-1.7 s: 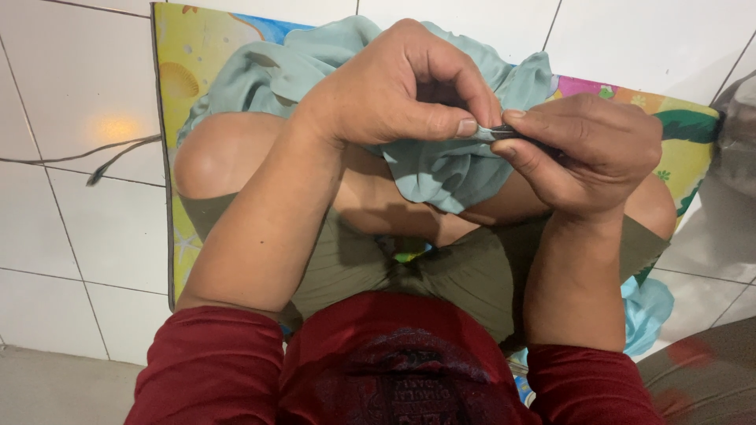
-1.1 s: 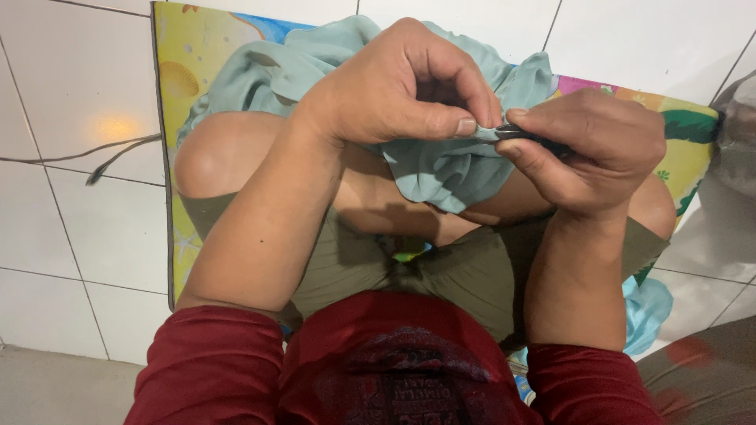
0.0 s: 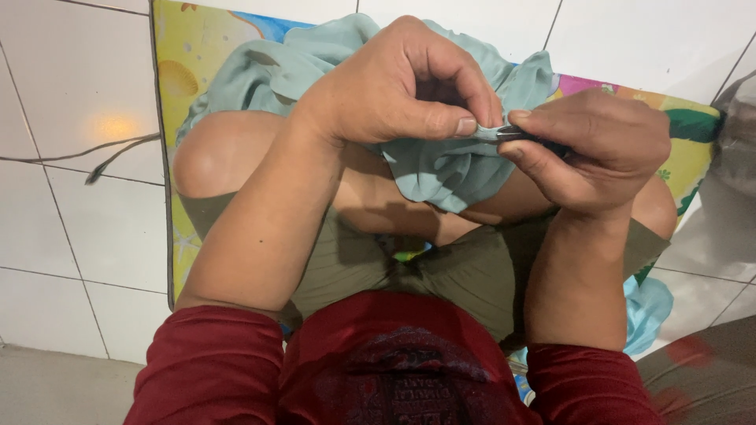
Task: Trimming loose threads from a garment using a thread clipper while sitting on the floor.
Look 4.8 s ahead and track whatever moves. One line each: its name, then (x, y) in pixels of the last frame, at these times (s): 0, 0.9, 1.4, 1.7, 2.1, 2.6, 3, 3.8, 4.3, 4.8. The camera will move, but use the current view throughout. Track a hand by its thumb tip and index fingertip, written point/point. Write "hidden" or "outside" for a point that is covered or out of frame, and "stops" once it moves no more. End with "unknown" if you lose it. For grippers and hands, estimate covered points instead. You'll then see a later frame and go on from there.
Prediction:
black thread clipper: (534, 139) (541, 139) (549, 139) (564, 135) (557, 128) (517, 147) (518, 145) (510, 148) stops
left hand: (467, 132)/(486, 125) (465, 135)/(483, 127) (460, 133)/(479, 134) (443, 148)/(449, 148) (449, 142)/(456, 141) (453, 148)/(469, 143) (457, 148)/(463, 137) (452, 152)/(463, 143) (450, 152)/(467, 145) (446, 152)/(465, 145)
right hand: (499, 145)/(524, 119) (507, 143)/(527, 122) (498, 141)/(516, 130) (519, 139)/(540, 128) (521, 156)/(548, 93) (485, 155)/(509, 128) (487, 150)/(513, 129) (483, 153)/(503, 134) stops

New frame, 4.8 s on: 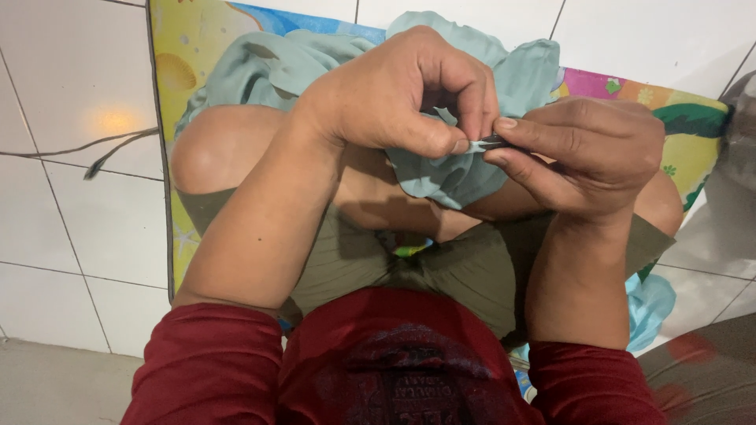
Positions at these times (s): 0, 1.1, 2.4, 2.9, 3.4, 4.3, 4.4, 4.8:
black thread clipper: (514, 146) (509, 153) (577, 136) (588, 135) (525, 137) (578, 132) (578, 130) (535, 137)
left hand: (450, 149)/(469, 141) (448, 152)/(471, 147) (457, 147)/(465, 143) (467, 129)/(473, 125) (473, 136)/(485, 127) (457, 133)/(467, 122) (462, 128)/(469, 120) (477, 133)/(486, 122)
right hand: (486, 151)/(508, 135) (482, 159)/(503, 138) (526, 145)/(548, 131) (533, 143)/(560, 124) (498, 146)/(516, 121) (519, 140)/(552, 130) (521, 136)/(552, 125) (494, 141)/(513, 113)

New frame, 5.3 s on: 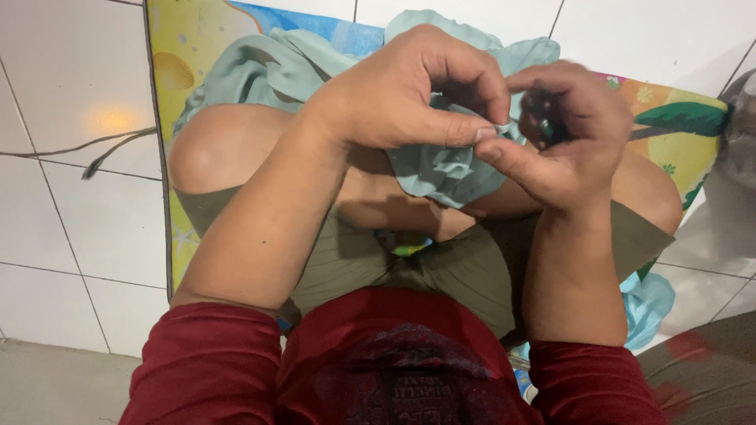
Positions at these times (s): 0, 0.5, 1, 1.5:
pale teal garment: (439, 163) (440, 161) (440, 160) (443, 148)
black thread clipper: (542, 118) (570, 128) (585, 121) (627, 102)
left hand: (483, 138)/(496, 129) (467, 132)/(477, 116) (457, 135)/(464, 119) (472, 109)/(476, 93)
right hand: (481, 149)/(512, 90) (512, 142)/(531, 115) (531, 130)/(542, 112) (564, 121)/(585, 101)

